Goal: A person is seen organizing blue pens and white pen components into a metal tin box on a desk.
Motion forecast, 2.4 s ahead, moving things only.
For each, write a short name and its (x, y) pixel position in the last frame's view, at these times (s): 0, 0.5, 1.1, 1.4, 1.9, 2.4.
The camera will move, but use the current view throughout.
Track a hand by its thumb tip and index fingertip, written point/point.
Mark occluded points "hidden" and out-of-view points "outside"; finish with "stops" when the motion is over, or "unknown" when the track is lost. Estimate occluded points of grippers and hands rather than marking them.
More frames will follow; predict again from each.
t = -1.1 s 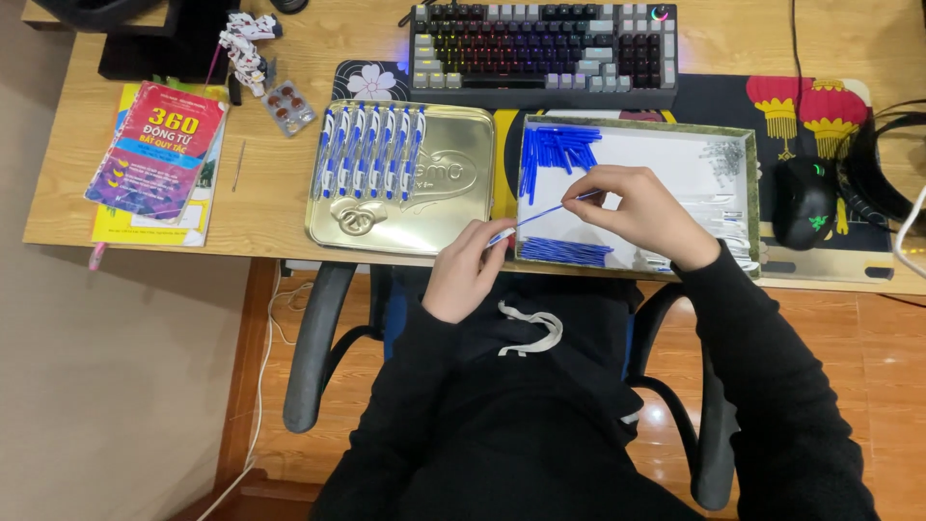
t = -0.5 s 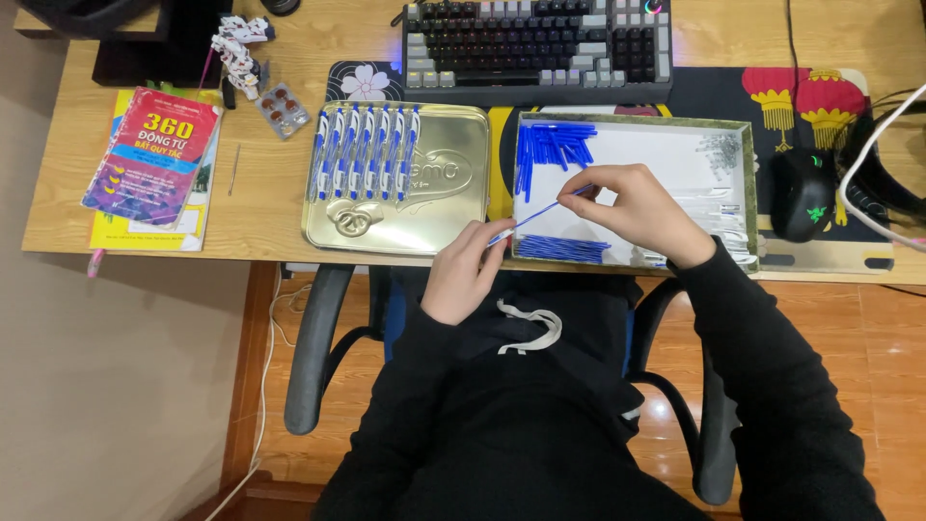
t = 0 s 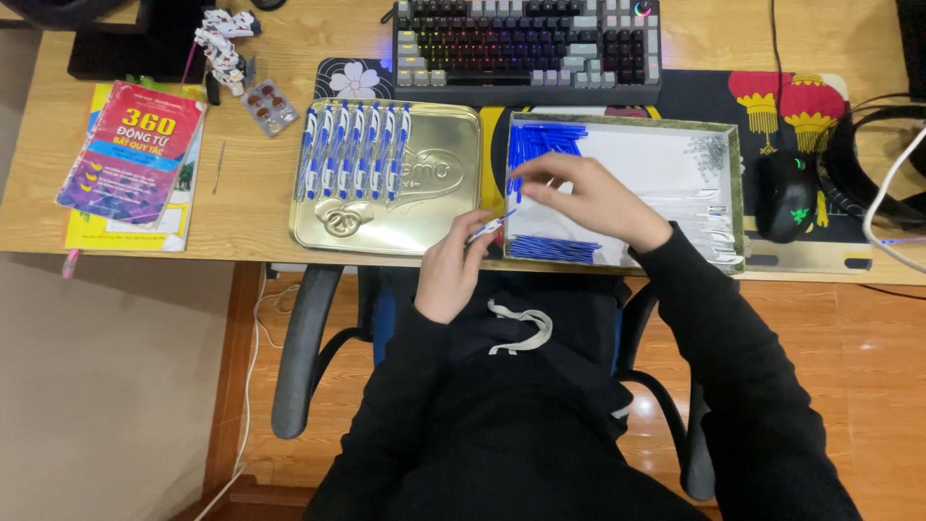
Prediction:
white and clear pen barrel: (485, 230) (485, 233) (487, 233) (486, 235) (478, 236) (494, 257)
blue plastic pen tube: hidden hidden hidden hidden (521, 223) (531, 247)
left hand: (487, 233)/(487, 211) (492, 237)/(492, 224) (495, 239)/(493, 223) (494, 240)/(494, 222) (496, 239)/(494, 219) (518, 255)/(520, 241)
right hand: (519, 191)/(510, 174) (560, 166)/(554, 145) (556, 156)/(546, 144) (546, 148)/(536, 140) (528, 223)/(519, 220) (539, 246)/(528, 240)

